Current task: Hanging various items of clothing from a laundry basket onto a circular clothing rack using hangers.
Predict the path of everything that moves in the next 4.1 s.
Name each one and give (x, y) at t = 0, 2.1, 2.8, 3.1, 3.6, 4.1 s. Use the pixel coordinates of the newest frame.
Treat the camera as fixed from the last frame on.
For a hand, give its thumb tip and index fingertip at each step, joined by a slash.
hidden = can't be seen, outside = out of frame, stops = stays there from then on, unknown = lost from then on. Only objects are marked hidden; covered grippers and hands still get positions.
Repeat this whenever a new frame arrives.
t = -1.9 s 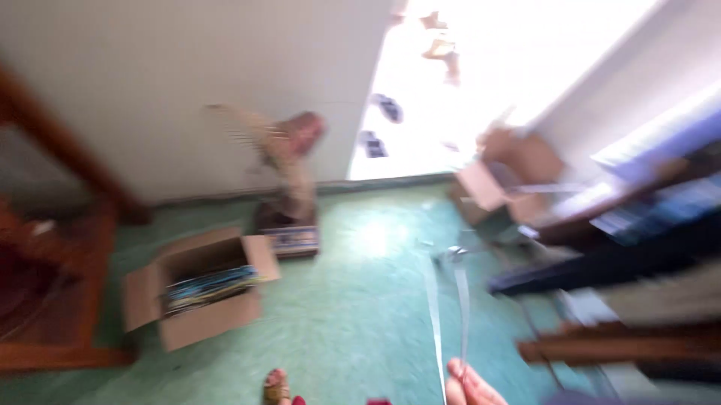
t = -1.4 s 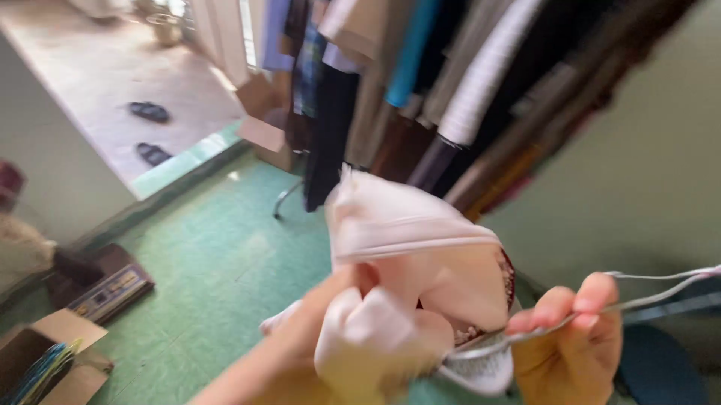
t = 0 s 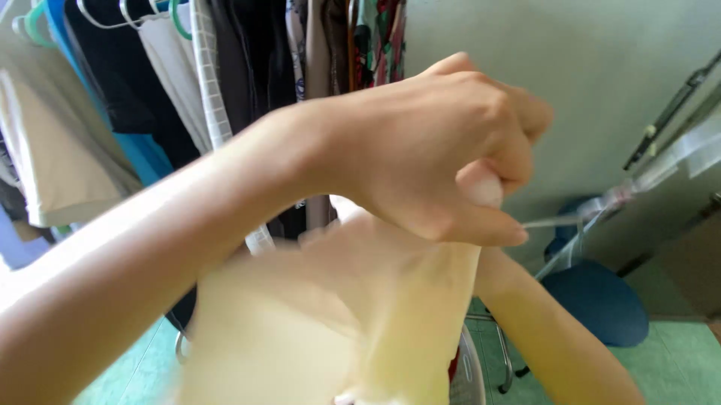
silver wire hanger: (586, 223) (356, 113) (398, 5) (424, 18) outside hidden
cream and maroon dress: (349, 321) (373, 260) (355, 234) (343, 226) (343, 168) (360, 136)
left hand: (487, 239)/(441, 197) (151, 169)/(134, 169) (259, 64)/(236, 79) (199, 66)/(189, 55) (112, 56)/(151, 70) outside
right hand: (464, 197)/(452, 191) (568, 95)/(553, 94) (513, 59)/(501, 51) (528, 66)/(526, 76) unknown

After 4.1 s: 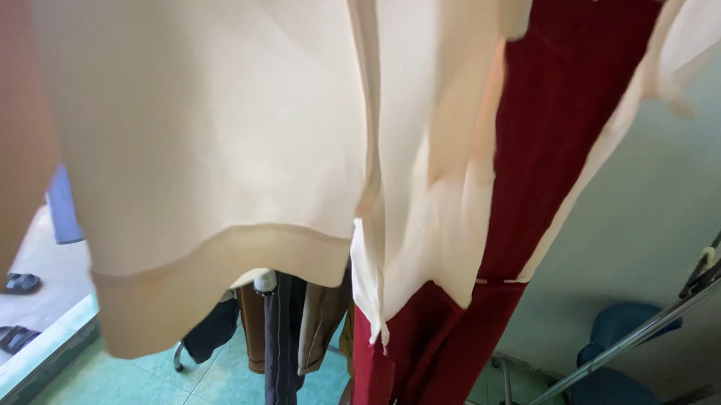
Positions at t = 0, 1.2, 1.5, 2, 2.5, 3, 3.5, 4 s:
cream and maroon dress: (394, 180) (431, 177) (430, 180) (419, 201) (432, 251) (409, 240) (379, 349) (379, 349)
left hand: outside/(383, 3) (495, 60)/(496, 36) (483, 71)/(483, 46) (453, 95)/(466, 84) (419, 311)/(401, 261) (388, 363)/(373, 335) outside outside

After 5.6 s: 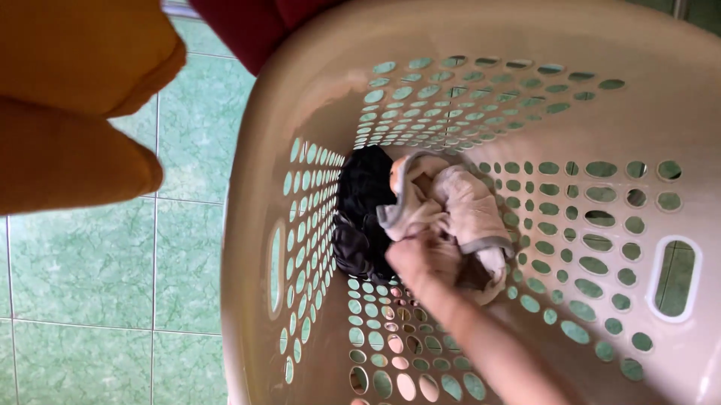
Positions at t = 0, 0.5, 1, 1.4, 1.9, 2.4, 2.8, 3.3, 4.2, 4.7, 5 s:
dark gray underwear: (358, 247) (358, 247) (358, 247) (358, 247) (366, 258) (409, 283) hidden hidden hidden hidden hidden
pale pink cloth with gray trim: (448, 219) (434, 223) stops
gray and black sock: hidden (390, 270) (399, 222) (491, 303) (478, 276) (480, 259) stops
right hand: (397, 255)/(406, 246) (404, 270)/(410, 265) (402, 250)/(403, 233) (523, 319)/(514, 264) (503, 276)/(497, 241) (488, 327)/(474, 283) outside unknown

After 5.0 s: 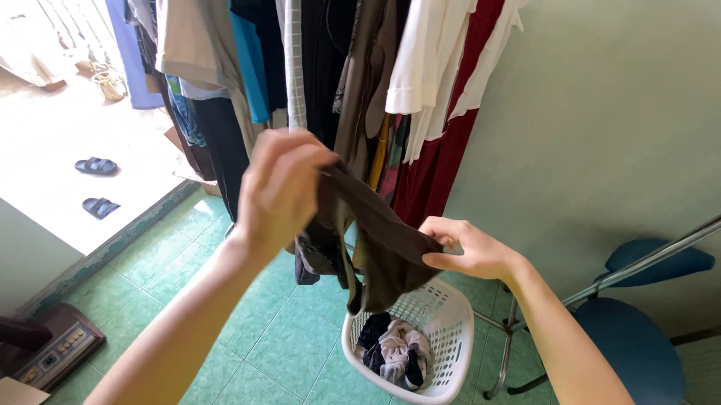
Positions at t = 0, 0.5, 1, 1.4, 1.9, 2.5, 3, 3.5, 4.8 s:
dark gray underwear: (372, 239) (403, 246) (390, 261) (383, 317) (362, 247) (354, 258) (368, 256) (353, 245) outside
left hand: (319, 167)/(331, 165) (300, 199)/(310, 192) (335, 256)/(333, 259) (288, 183)/(300, 218) (276, 273)/(258, 278) (247, 194)/(263, 219) (340, 233)/(327, 187) (324, 253)/(330, 234) outside
right hand: (426, 261)/(423, 250) (483, 259)/(473, 259) (469, 257)/(471, 253) (456, 286)/(461, 287) (464, 257)/(464, 258) (481, 239)/(481, 229) (408, 211)/(380, 219) (359, 258)/(363, 222) (195, 294)/(192, 290)

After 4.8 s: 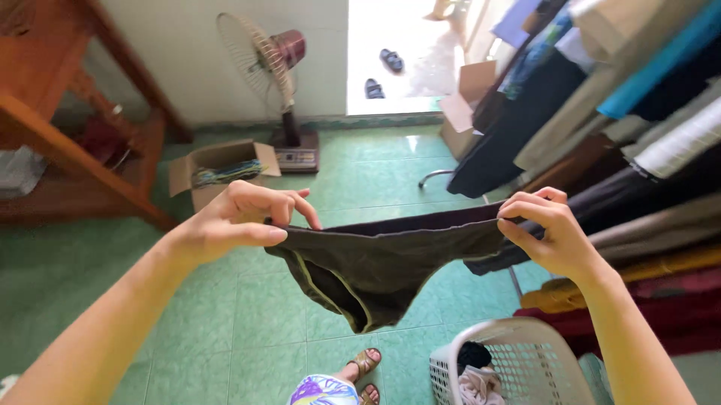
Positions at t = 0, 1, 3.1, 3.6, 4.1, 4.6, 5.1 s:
dark gray underwear: (377, 264) (204, 166) (177, 135) (193, 110) (400, 296) outside outside
white wire hanger: hidden hidden (242, 76) (411, 116) outside outside hidden
left hand: (281, 242)/(263, 244) (157, 177)/(150, 178) (195, 155)/(192, 156) (218, 100)/(215, 95) (508, 311)/(546, 262) outside outside
right hand: (502, 229)/(504, 224) (260, 157)/(270, 165) (253, 104)/(245, 106) (339, 132)/(332, 129) (493, 258)/(497, 247) outside outside

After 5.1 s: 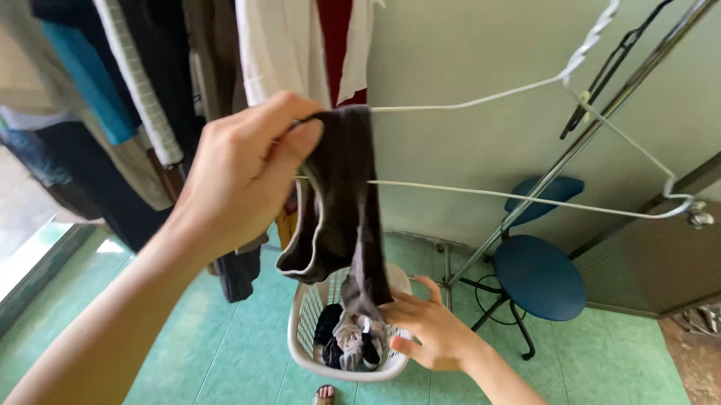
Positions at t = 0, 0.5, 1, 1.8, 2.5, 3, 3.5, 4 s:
dark gray underwear: (344, 208) (353, 181) (364, 109) (366, 77) (372, 117) (373, 62) outside outside
white wire hanger: (530, 135) (382, 118) (393, 37) outside (389, 35) outside outside outside
left hand: (314, 126)/(314, 118) (192, 121)/(194, 113) (234, 78)/(234, 75) (236, 49)/(230, 52) (300, 71)/(306, 89) (325, 22)/(349, 48) outside outside
right hand: (389, 341)/(376, 318) (545, 185)/(519, 206) (489, 43)/(490, 28) (529, 15)/(518, 27) (481, 49)/(476, 46) (468, 28)/(488, 4) outside outside

